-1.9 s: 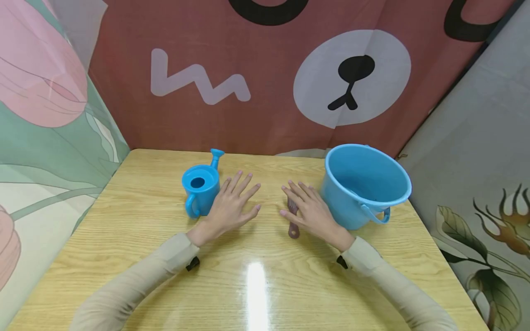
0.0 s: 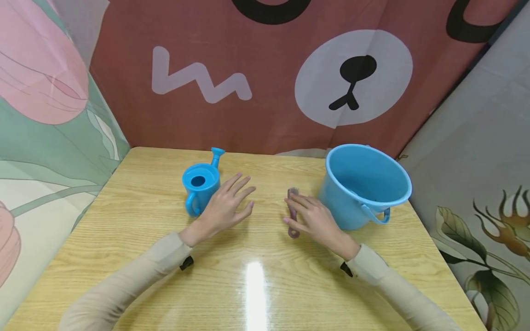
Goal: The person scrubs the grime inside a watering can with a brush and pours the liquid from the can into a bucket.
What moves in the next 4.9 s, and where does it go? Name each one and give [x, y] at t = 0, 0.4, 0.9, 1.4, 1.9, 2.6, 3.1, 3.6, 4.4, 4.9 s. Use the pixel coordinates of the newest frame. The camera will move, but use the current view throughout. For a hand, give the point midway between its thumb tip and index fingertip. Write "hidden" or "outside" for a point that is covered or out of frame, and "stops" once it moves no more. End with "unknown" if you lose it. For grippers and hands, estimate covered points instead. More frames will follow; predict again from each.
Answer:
left hand: [256, 196] [255, 195] [249, 194] [244, 193] [237, 194] [219, 189] [206, 190] [199, 192] [193, 192] [189, 194]
right hand: [287, 211] [289, 212] [294, 214] [297, 221] [297, 226] stops

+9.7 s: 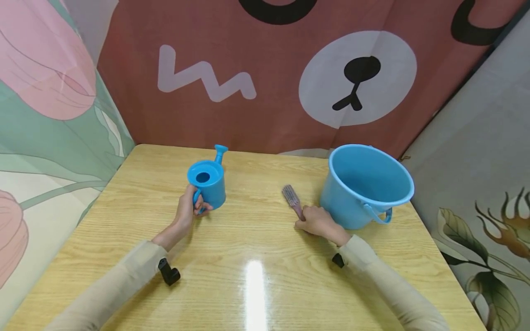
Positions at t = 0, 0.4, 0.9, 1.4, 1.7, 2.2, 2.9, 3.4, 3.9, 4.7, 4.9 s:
small blue watering can: [208, 183] [210, 183] [217, 182] [221, 182] [224, 181] [228, 181] stops
mauve scrub brush: [296, 206] [296, 206] [296, 204] [294, 197] [289, 195] [284, 190] [276, 184] [268, 183] [259, 187] stops
left hand: [198, 196] [200, 197] [206, 200] [212, 201] [216, 201] [221, 201] [224, 201] [225, 202] stops
right hand: [303, 223] [304, 221] [304, 216] [301, 209] [298, 205] [296, 201] [289, 192] [283, 192] [274, 191] [271, 189] [270, 187]

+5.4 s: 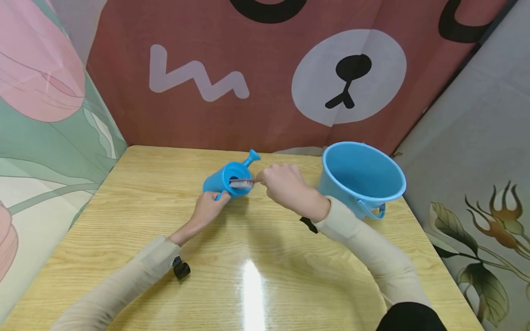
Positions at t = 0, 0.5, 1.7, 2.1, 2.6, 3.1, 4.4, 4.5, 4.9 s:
right hand: [265, 181] [268, 184] [259, 180] [258, 180] [256, 177] [254, 175] [251, 174] stops

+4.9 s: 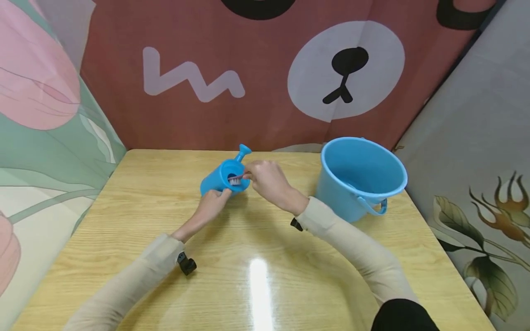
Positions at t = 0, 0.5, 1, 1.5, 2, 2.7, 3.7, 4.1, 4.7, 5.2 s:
right hand: [246, 175] [242, 185] [242, 180] [239, 177] [241, 173] [239, 178] [240, 174] [239, 180] stops

